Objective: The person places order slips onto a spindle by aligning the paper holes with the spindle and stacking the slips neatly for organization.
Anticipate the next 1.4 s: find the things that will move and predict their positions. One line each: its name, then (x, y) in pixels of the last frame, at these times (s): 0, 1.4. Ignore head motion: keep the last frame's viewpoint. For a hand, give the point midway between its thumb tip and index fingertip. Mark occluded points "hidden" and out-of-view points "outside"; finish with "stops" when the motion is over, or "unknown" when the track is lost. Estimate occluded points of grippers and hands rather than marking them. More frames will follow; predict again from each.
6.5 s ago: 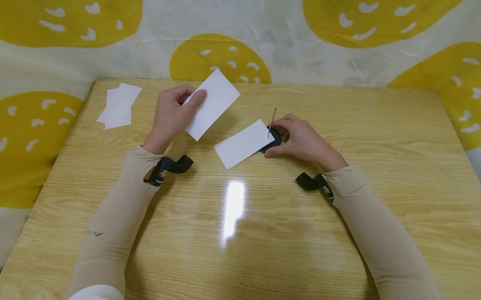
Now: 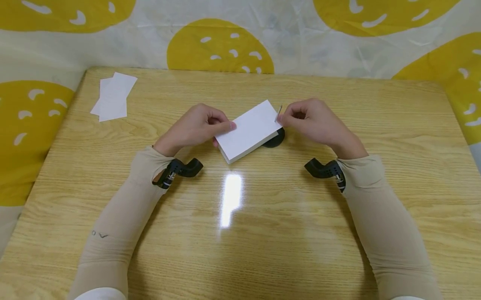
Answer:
right hand: (287, 124) (283, 132)

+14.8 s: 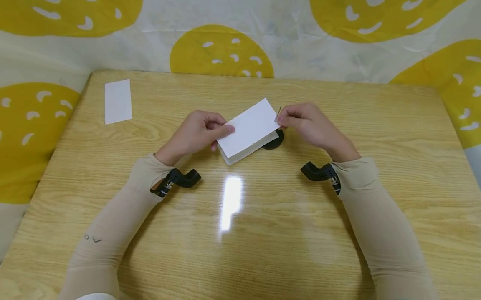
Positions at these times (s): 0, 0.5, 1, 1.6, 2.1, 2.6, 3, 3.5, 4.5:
white paper order slip: (247, 127) (247, 134) (246, 136) stops
left hand: (237, 131) (236, 138) (235, 139) (236, 139) (229, 137) (207, 131) (175, 116) (129, 102) (117, 113)
right hand: (285, 122) (281, 128) (281, 133) (281, 134) (278, 127) (271, 137) stops

